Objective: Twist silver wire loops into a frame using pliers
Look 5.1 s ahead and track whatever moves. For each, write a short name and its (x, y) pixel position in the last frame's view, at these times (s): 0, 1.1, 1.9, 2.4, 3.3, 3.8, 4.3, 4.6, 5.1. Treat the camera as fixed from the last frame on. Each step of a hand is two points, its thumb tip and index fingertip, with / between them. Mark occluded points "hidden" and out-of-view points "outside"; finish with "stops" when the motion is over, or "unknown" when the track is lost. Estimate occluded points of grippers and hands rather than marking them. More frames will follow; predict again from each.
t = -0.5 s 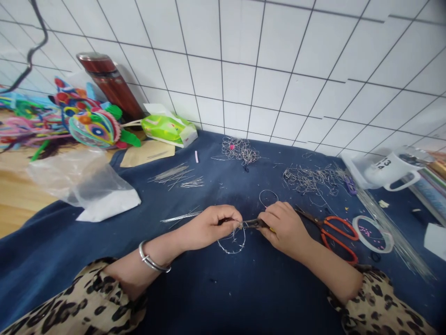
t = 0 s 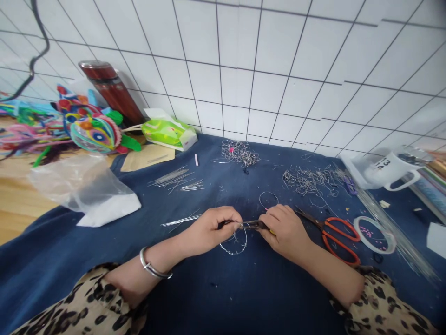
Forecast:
right hand: (260, 227)/(262, 224) (260, 227)/(263, 224) (256, 231)/(263, 233) (258, 229)/(262, 228) (257, 231)/(260, 229) (262, 228)/(263, 224) (262, 227)/(263, 223) (261, 229)/(262, 225) (259, 231)/(262, 229)

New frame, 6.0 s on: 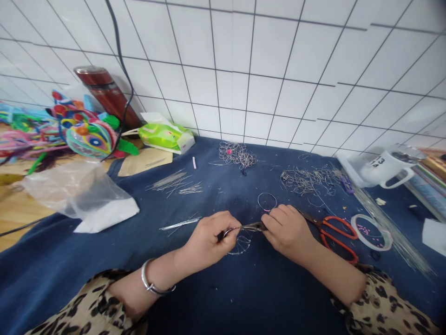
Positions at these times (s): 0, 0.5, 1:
silver wire loop frame: (238, 241) (237, 231) (237, 231)
small pliers with yellow-black handles: (259, 226) (265, 217) (262, 222)
left hand: (233, 230)/(239, 235) (237, 218)/(237, 225) (237, 217)/(239, 222)

